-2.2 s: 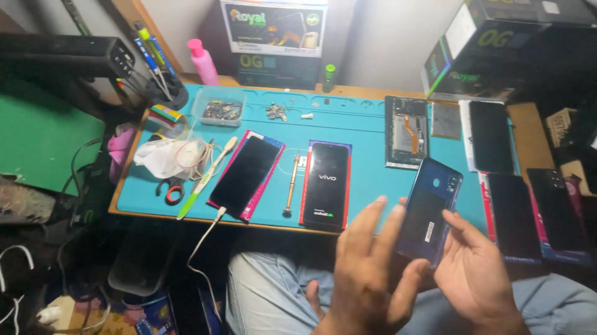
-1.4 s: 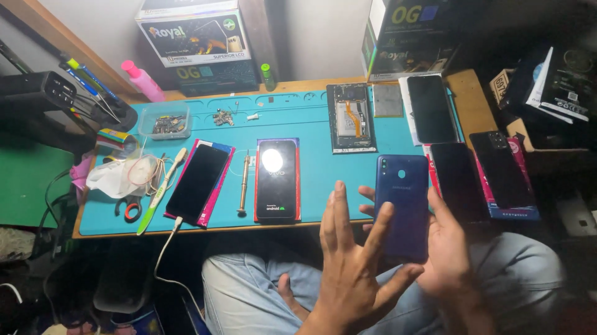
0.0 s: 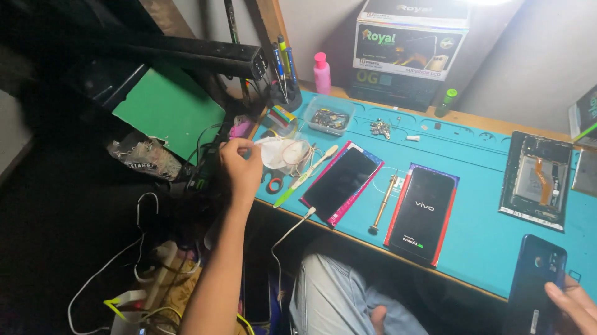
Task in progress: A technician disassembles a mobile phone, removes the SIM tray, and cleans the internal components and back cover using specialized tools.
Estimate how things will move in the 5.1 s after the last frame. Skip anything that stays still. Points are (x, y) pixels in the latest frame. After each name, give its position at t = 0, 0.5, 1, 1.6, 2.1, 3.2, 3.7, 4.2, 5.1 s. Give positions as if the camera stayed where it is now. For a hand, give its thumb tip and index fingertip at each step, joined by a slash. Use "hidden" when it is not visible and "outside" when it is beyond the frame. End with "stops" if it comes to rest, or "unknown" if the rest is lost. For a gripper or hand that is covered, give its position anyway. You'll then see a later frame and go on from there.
blue phone back cover: (535, 287) (515, 278) (534, 294) (566, 308) (537, 298) (539, 300) (512, 305) (541, 318) (544, 330)
white tissue: (280, 153) (283, 149) (501, 322) (518, 330) (501, 325) (473, 331) (472, 330) (481, 329) (498, 327)
left hand: (252, 149)/(254, 148) (266, 143)/(263, 133) (538, 327)/(554, 323) outside outside (514, 329)/(521, 332) (518, 333)/(514, 327) (491, 334)/outside (530, 328)/(534, 322)
right hand: (548, 283)/(539, 268) (558, 288)/(557, 242) (528, 327)/(519, 317) (554, 333)/(552, 327) (537, 321)/(529, 327) (519, 328)/(509, 322) (509, 324)/(496, 327) (538, 325)/outside (575, 333)/(561, 270)

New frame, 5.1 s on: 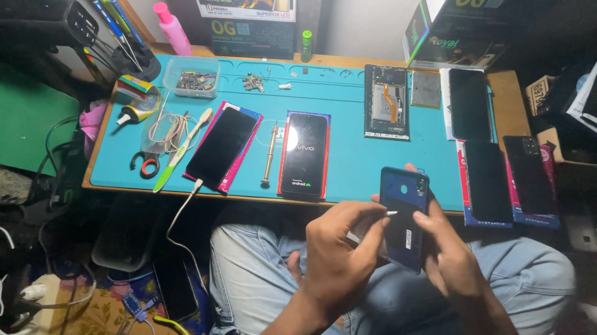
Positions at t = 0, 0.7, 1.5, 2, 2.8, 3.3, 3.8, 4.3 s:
blue phone back cover: (403, 219) (410, 230) (412, 236) (412, 237) (411, 228) (416, 237) (412, 228) (410, 216)
white tissue: (366, 228) (337, 208) hidden hidden (382, 219) (382, 209) (376, 220) (393, 248)
left hand: (384, 219)/(386, 213) (390, 194)/(393, 207) (394, 194)/(392, 211) (386, 196)/(384, 220) (403, 208)/(397, 202) (399, 191)/(397, 192) (401, 197)/(395, 197) (396, 200)/(397, 198)
right hand: (420, 212)/(409, 169) (419, 208)/(402, 170) (423, 210)/(396, 174) (426, 215)/(396, 176) (424, 241)/(395, 185) (461, 210)/(397, 177) (425, 245)/(400, 177) (408, 258)/(394, 182)

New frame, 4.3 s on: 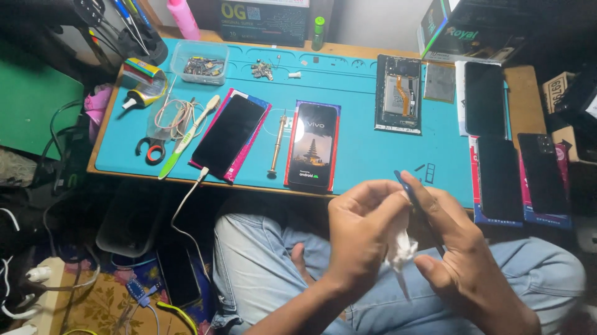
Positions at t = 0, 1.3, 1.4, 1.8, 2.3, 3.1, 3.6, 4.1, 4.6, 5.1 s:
blue phone back cover: (420, 212) (411, 234) (449, 212) (534, 199) (527, 207) (450, 207) (440, 204) (453, 207) stops
white tissue: (399, 244) (148, 136) stops
thin dark volume button: (420, 167) (420, 167) (420, 167) (420, 167) (430, 163) (394, 196) (390, 197) (397, 195) hidden hidden
left hand: (406, 196)/(406, 194) (339, 232)/(339, 215) (359, 221)/(358, 209) (415, 178)/(419, 173) (425, 164)/(424, 166) (391, 200)/(393, 195) (389, 200)/(388, 200) (389, 197)/(396, 197) (394, 203)/(397, 204) (394, 203)/(396, 206)
right hand: (417, 255)/(404, 177) (449, 230)/(406, 234) (443, 194)/(382, 194) (528, 215)/(548, 187) (545, 214)/(574, 200) (463, 185)/(462, 165) (446, 185)/(448, 162) (476, 181)/(460, 163) (480, 176)/(459, 160) (474, 179)/(454, 162)

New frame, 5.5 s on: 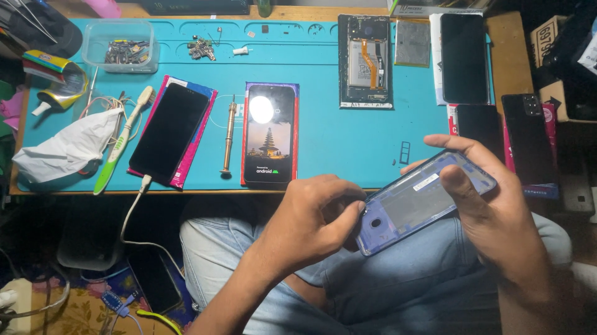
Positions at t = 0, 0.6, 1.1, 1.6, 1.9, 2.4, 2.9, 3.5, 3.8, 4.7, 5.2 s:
blue phone back cover: (424, 202) (425, 157) (438, 151) (460, 156) (470, 154) (499, 143) (467, 147) (467, 146) (466, 149) (470, 149) (464, 153)
tiny dark power button: (393, 162) hidden hidden hidden hidden hidden (419, 153) (428, 145) hidden hidden hidden
left hand: (359, 206)/(364, 204) (374, 172)/(386, 176) (389, 167)/(395, 170) (410, 162)/(410, 177) (397, 154)/(401, 166) (394, 169)/(395, 164) (407, 151)/(413, 150) (419, 146)/(421, 148) (421, 148)/(420, 148) (418, 155)/(423, 156) (407, 148)/(412, 149)
right hand: (447, 169)/(424, 143) (496, 94)/(423, 102) (508, 96)/(430, 102) (543, 96)/(455, 102) (560, 97)/(468, 100) outside/(505, 94) (545, 99)/(474, 96) (539, 109)/(464, 100) (546, 105)/(467, 98) (539, 114)/(455, 103) (539, 105)/(463, 100)

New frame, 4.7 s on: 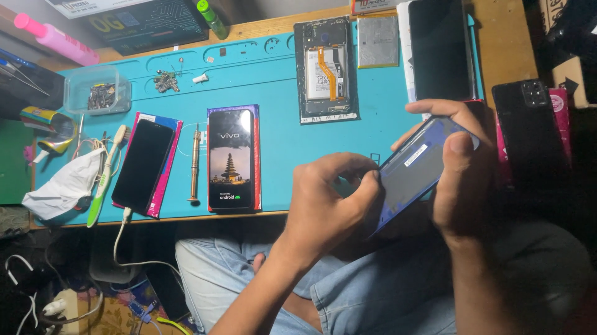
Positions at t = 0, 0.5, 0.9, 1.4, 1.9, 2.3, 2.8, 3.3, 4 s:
blue phone back cover: (415, 171) (416, 173) (394, 147) (317, 179) (306, 194) (307, 194) (291, 178) (243, 200) (205, 221)
phone body with exposed battery and orange flex cable: (326, 68) (326, 68) (326, 68) (326, 68) (326, 68) (326, 68) (326, 68) (326, 68) (360, 135)
left hand: (370, 176)/(380, 174) (358, 169)/(368, 168) (326, 161)/(341, 155) (291, 141)/(299, 131) (319, 160)/(307, 140) (318, 154)/(308, 141) (287, 184)/(290, 217) (241, 215)/(265, 222) (174, 226)/(234, 211)
right hand: (467, 137)/(410, 113) (483, 120)/(421, 108) (425, 123)/(424, 113) (343, 188)/(349, 153) (317, 224)/(326, 132) (315, 223)/(326, 130) (322, 193)/(337, 130) (288, 78)/(345, 66) (345, 118)/(313, 112)

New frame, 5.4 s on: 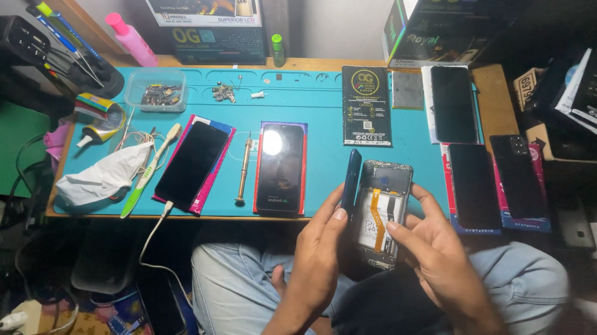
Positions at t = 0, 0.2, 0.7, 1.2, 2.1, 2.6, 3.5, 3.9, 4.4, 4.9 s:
blue phone back cover: (349, 195) (358, 209) (371, 212) (377, 215) (379, 240) (416, 211) (418, 250) (396, 228) (390, 235) (396, 226)
phone body with exposed battery and orange flex cable: (382, 215) (384, 216) (388, 216) (380, 218) (380, 240) (416, 211) (419, 250) (397, 228) (391, 235) (398, 226)
left hand: (340, 211)/(347, 185) (346, 215)/(352, 185) (378, 233)/(359, 190) (387, 246)/(365, 193) (362, 175)/(365, 194) (366, 202)/(372, 227) (377, 228)/(383, 202) (366, 224)/(361, 212) (372, 230)/(369, 221) (380, 228)/(377, 218)
right hand: (391, 223)/(397, 181) (388, 222)/(395, 180) (396, 215)/(390, 183) (383, 219)/(396, 187) (393, 225)/(390, 198) (426, 202)/(434, 173) (400, 224)/(366, 211) (399, 243)/(402, 222) (395, 252)/(396, 229) (394, 239)/(404, 222)

